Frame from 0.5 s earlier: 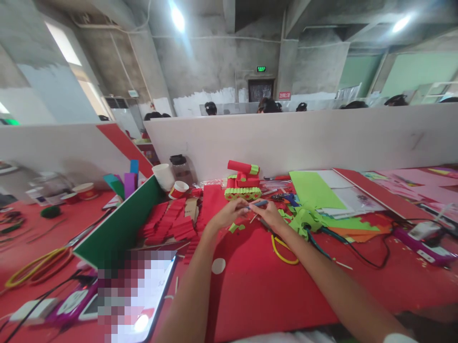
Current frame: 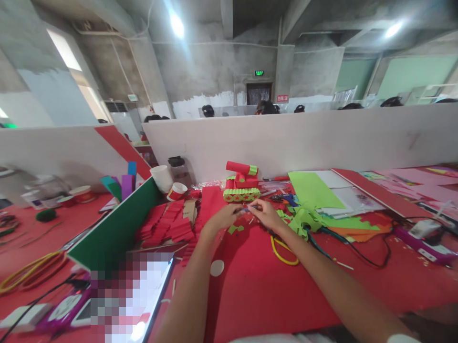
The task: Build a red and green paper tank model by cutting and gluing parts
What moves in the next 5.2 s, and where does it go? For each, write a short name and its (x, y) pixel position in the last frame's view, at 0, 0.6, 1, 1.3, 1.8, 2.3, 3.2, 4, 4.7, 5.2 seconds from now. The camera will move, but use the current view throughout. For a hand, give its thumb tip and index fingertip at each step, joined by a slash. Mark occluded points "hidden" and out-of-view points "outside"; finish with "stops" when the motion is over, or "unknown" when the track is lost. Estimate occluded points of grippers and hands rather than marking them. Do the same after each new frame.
red paper sheet: hidden hidden hidden hidden (252, 208) (234, 185) (223, 170) (244, 181) (224, 175) (227, 174)
yellow-handled scissors: (278, 244) (278, 244) (278, 244) (278, 244) (279, 244) (272, 234) (258, 213) stops
thin blue craft tool: (243, 210) (231, 216) (223, 216) (223, 216) (223, 216) (223, 216) (223, 216) (223, 216) (223, 216) hidden
small green paper square: (240, 228) (240, 228) (253, 220) (261, 216) hidden hidden hidden hidden hidden hidden
left hand: (246, 213)/(243, 219) (227, 218)/(226, 216) (245, 238)/(245, 234) (243, 237)/(242, 232) (238, 213)/(233, 213) (227, 197)/(219, 197) (224, 187)/(220, 188) (233, 191)/(227, 195) (234, 190)/(237, 197) (237, 190)/(241, 199)
right hand: (249, 210)/(249, 211) (255, 212)/(253, 209) (257, 221)/(256, 220) (269, 227)/(267, 222) (281, 246)/(275, 234) unknown

